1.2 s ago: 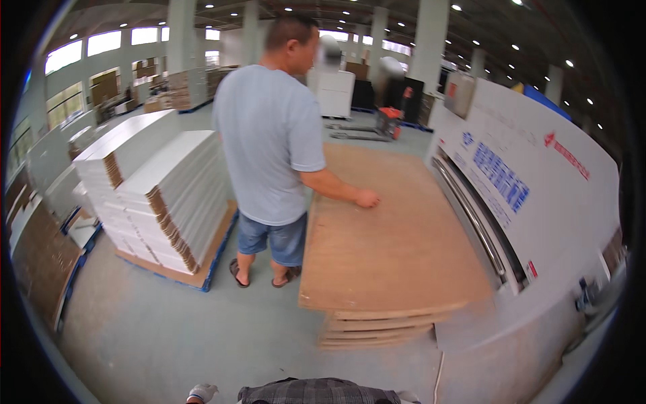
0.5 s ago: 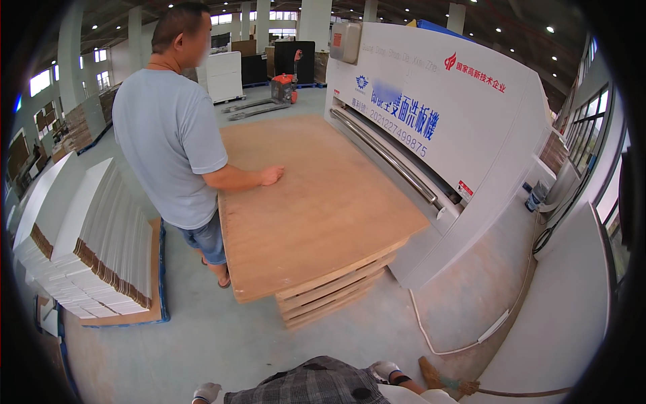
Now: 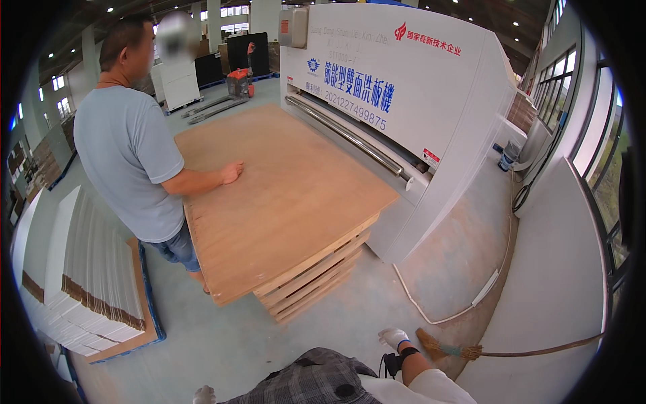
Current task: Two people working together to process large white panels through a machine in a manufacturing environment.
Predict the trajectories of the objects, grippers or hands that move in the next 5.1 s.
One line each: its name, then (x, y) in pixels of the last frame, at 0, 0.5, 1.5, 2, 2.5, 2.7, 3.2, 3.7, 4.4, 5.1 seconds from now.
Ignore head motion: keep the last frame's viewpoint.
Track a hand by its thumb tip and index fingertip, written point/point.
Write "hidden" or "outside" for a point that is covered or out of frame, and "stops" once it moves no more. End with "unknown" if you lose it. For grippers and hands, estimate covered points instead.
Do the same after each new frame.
left hand: (207, 387)/(208, 389) (224, 392)/(222, 390) (243, 390)/(239, 387) (254, 388)/(247, 386) (248, 394)/(244, 392) (246, 392)/(245, 391) outside outside outside unknown
right hand: (379, 338)/(378, 336) (387, 338)/(385, 341) (360, 348)/(361, 354) (365, 350)/(366, 354) (362, 348)/(363, 355) (361, 346)/(363, 348) (311, 318)/(315, 320) (281, 332)/(287, 335) (242, 358)/(251, 360) (112, 380)/(117, 379)

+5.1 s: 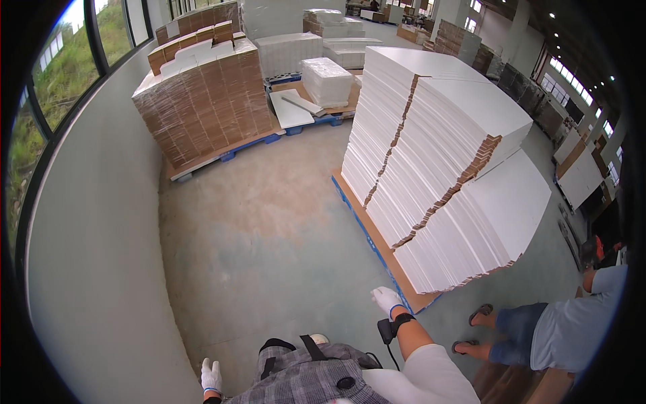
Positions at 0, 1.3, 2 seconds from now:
left hand: (212, 362)/(208, 360) (223, 158)/(224, 161) (311, 85)/(310, 89)
right hand: (375, 293)/(375, 294) (350, 134)/(356, 138) (355, 142)/(360, 151)

